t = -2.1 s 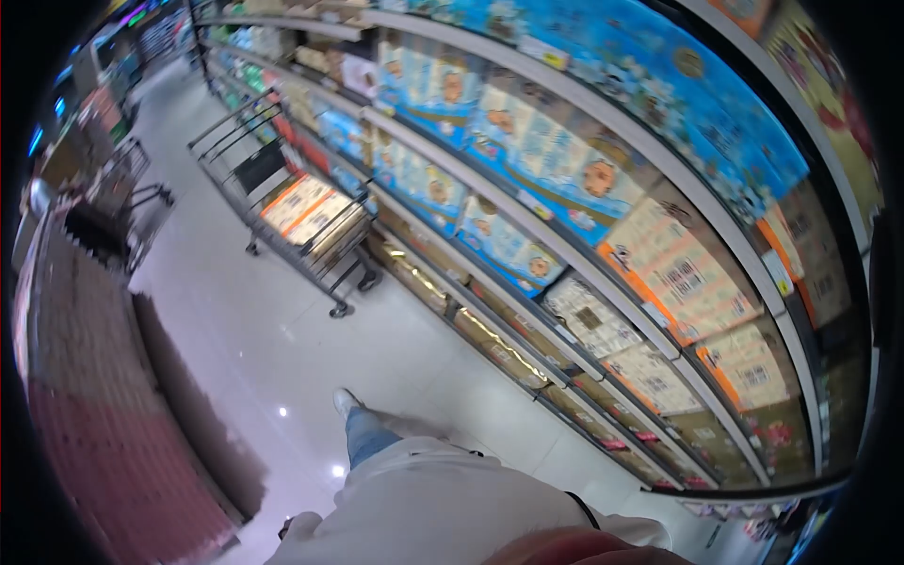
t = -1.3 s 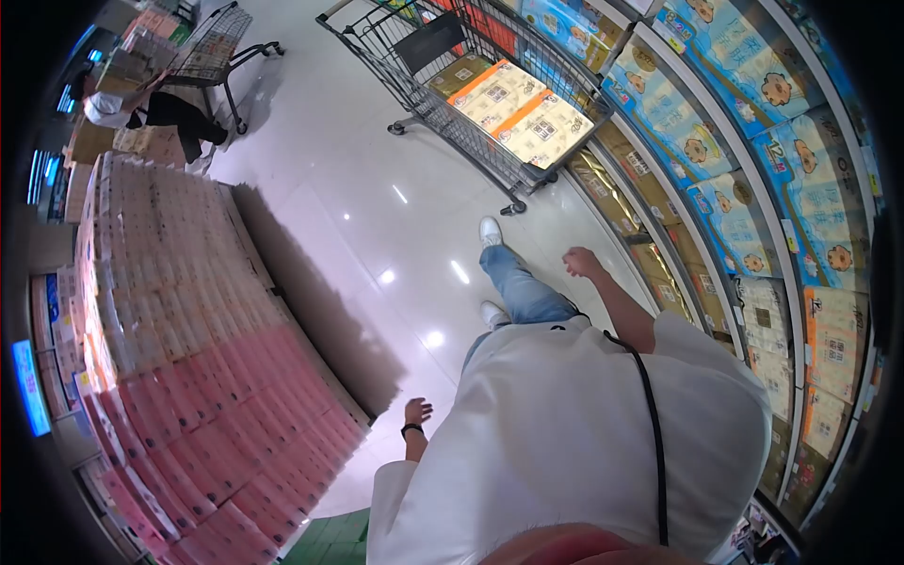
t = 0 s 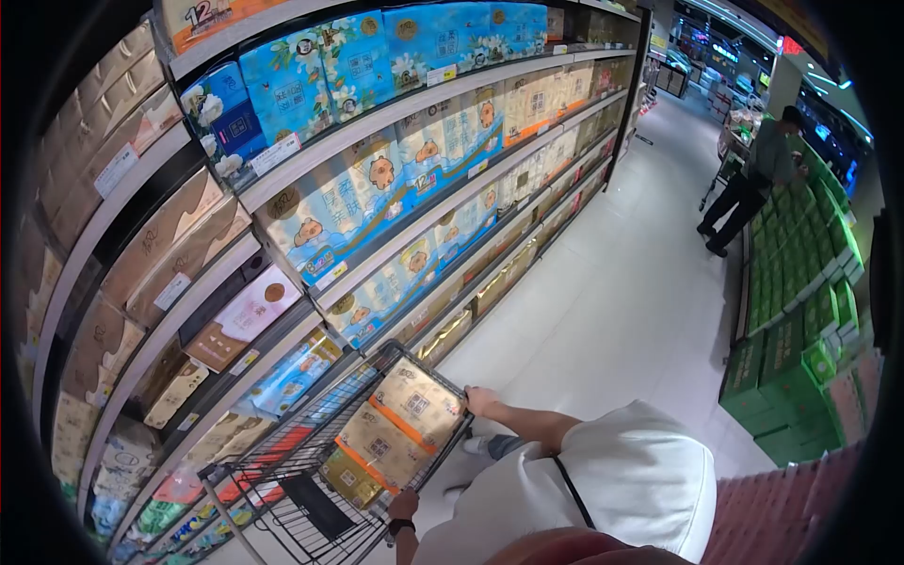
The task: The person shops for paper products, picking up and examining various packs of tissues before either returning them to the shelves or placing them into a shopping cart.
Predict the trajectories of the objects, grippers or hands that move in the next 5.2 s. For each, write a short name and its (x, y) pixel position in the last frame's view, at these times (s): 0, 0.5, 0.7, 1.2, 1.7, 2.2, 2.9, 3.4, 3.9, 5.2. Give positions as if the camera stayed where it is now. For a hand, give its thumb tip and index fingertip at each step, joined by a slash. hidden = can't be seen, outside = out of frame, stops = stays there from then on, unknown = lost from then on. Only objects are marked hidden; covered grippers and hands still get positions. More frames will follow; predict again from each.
metal shopping cart: (346, 459) (377, 472) (390, 474) (413, 457) stops
cream and orange tissue pack: (381, 446) (381, 446) (381, 446) (381, 446) (418, 454) (450, 430) (694, 349) (644, 297) (625, 224) (552, 28)
left hand: (412, 492)/(410, 495) (433, 492)/(433, 499) (452, 491)/(452, 498) (424, 485)/(420, 487) (412, 463)/(418, 465) (440, 459)/(449, 445) (632, 337)/(641, 334) (612, 286)/(616, 291) (601, 208)/(602, 216) (564, 25)/(553, 22)
right hand: (466, 398)/(467, 394) (489, 401)/(495, 398) (506, 399)/(510, 393) (464, 440)/(459, 424) (426, 446)/(440, 430) (509, 423)/(512, 391) (740, 349)/(735, 333) (673, 273)/(663, 283) (648, 210)/(638, 218) (581, 27)/(574, 19)

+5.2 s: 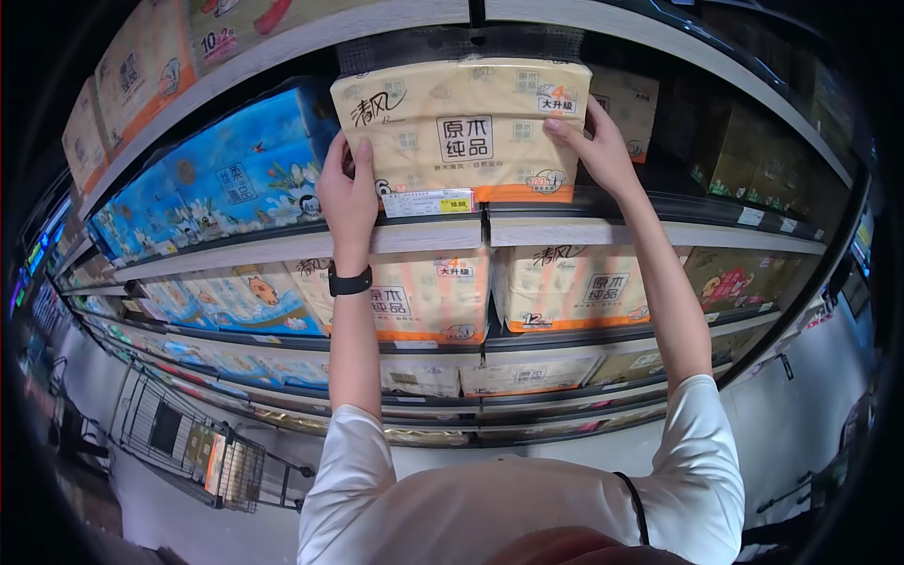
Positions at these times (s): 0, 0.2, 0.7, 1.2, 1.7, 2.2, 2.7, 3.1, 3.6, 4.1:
cream and orange tissue pack: (462, 134) (438, 137) (424, 149) stops
cream and orange tissue pack: (226, 468) (226, 468) (226, 468) (226, 468) (226, 468) (226, 468) (226, 468) (227, 468) (216, 464) (198, 468)
left hand: (367, 142)/(357, 131) (349, 151)/(330, 137) (390, 368)/(378, 353) outside outside outside (178, 499)/(182, 499) (208, 466)/(213, 470) (192, 457)/(201, 458) (185, 472)/(197, 473)
right hand: (547, 133)/(557, 103) (528, 121)/(535, 101) (581, 200)/(579, 165) (551, 507)/(549, 509) (377, 545)/(384, 547) (401, 527)/(407, 530) (241, 463)/(244, 465) (213, 442)/(219, 435) (204, 439)/(220, 436) (172, 488)/(193, 474)

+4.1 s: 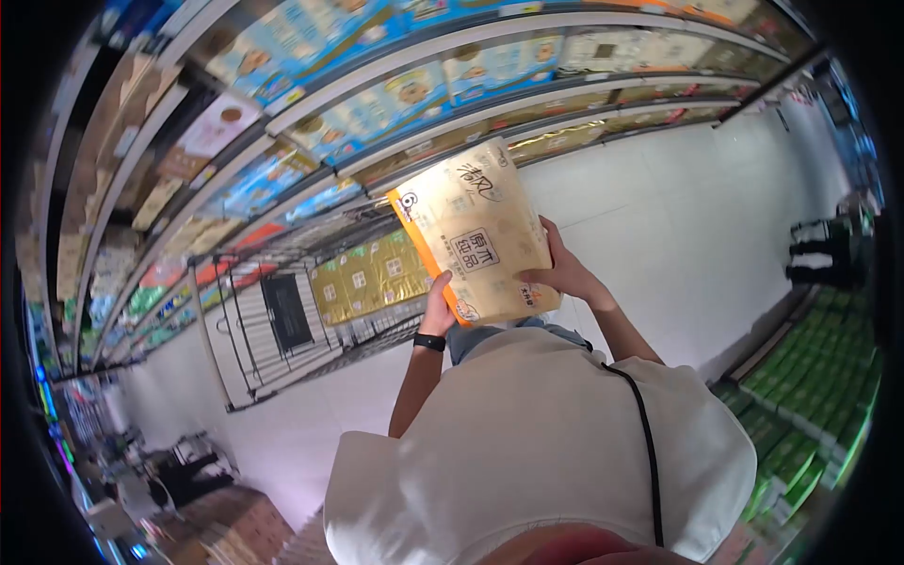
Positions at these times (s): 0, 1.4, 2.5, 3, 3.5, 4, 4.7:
cream and orange tissue pack: (475, 240) (709, 133) hidden hidden hidden hidden hidden
left hand: (451, 272)/(460, 262) (696, 98)/(694, 107) unknown
right hand: (526, 276)/(535, 216) (739, 140)/(725, 144) unknown

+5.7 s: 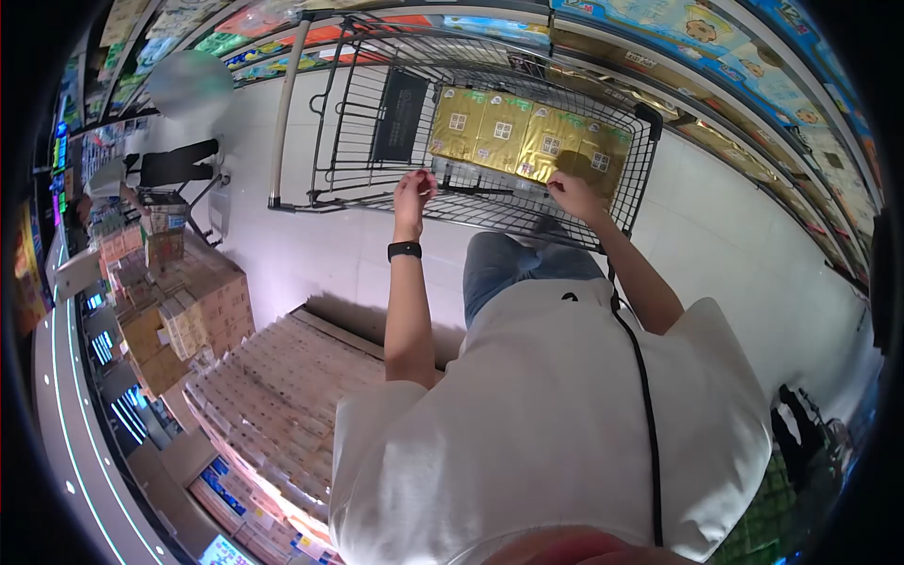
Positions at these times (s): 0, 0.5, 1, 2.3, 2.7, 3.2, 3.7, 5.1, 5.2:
gold tissue pack: (503, 133) (508, 135) (496, 125) (761, 392) (815, 376) (820, 402) hidden hidden hidden
left hand: (419, 175)/(427, 172) (481, 154)/(487, 160) (454, 135)/(466, 134) (767, 436)/(806, 384) (813, 403)/(838, 367) (825, 423)/(842, 417) unknown
right hand: (552, 186)/(552, 184) (494, 102)/(507, 91) (481, 92)/(509, 74) (731, 446)/(748, 416) (799, 424)/(804, 403) (810, 410)/(814, 399) unknown

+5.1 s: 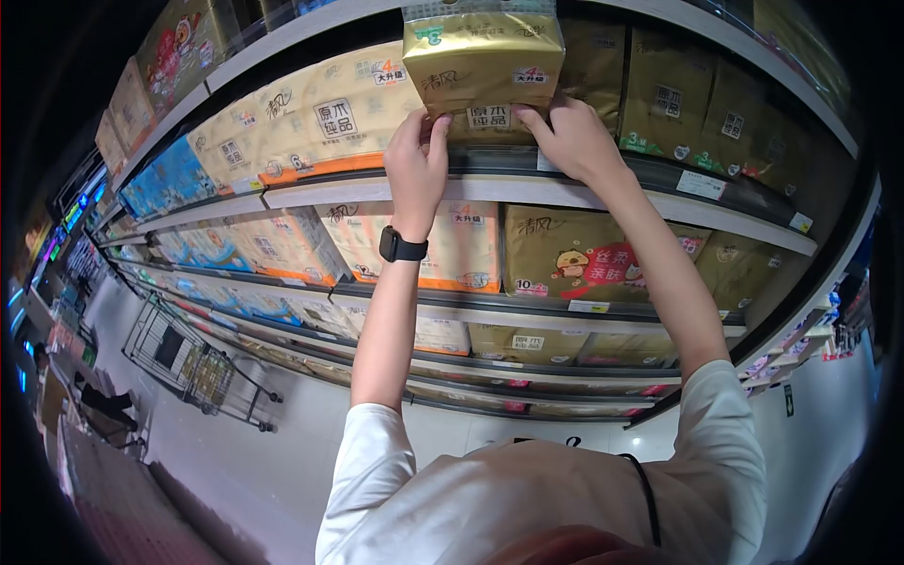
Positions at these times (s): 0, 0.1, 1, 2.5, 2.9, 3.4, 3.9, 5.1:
metal shopping cart: (195, 364) (195, 364) (195, 364) (195, 364) (195, 364) (195, 364) (180, 356) (226, 416)
gold tissue pack: (483, 78) (466, 81) (478, 91) hidden hidden hidden hidden (417, 164)
left hand: (445, 121)/(435, 118) (436, 115)/(427, 120) (451, 89)/(431, 96) outside outside (197, 459)/(198, 460) (179, 393)/(181, 396) (230, 472)/(233, 466)
right hand: (518, 111)/(540, 101) (506, 103)/(537, 97) (505, 73)/(535, 105) (375, 434)/(378, 436) (354, 457)/(361, 460) (239, 404)/(243, 406) (181, 403)/(181, 395) (262, 477)/(269, 466)

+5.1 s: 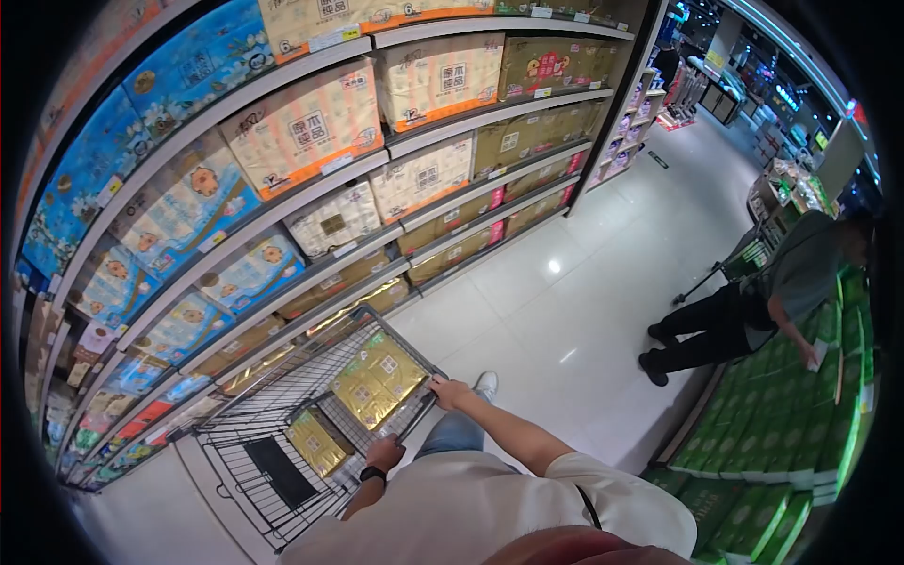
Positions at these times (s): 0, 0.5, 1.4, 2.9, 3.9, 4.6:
metal shopping cart: (318, 424) (368, 402) (439, 323) (415, 304) stops
gold tissue pack: (319, 441) (319, 441) (319, 441) (518, 232) outside outside
left hand: (403, 447)/(395, 443) (465, 397)/(456, 393) (534, 327)/(516, 326) (504, 289)/(495, 274) outside outside
right hand: (437, 401)/(429, 386) (496, 351)/(487, 340) (554, 276)/(540, 266) (575, 195)/(548, 162) (645, 8)/outside outside

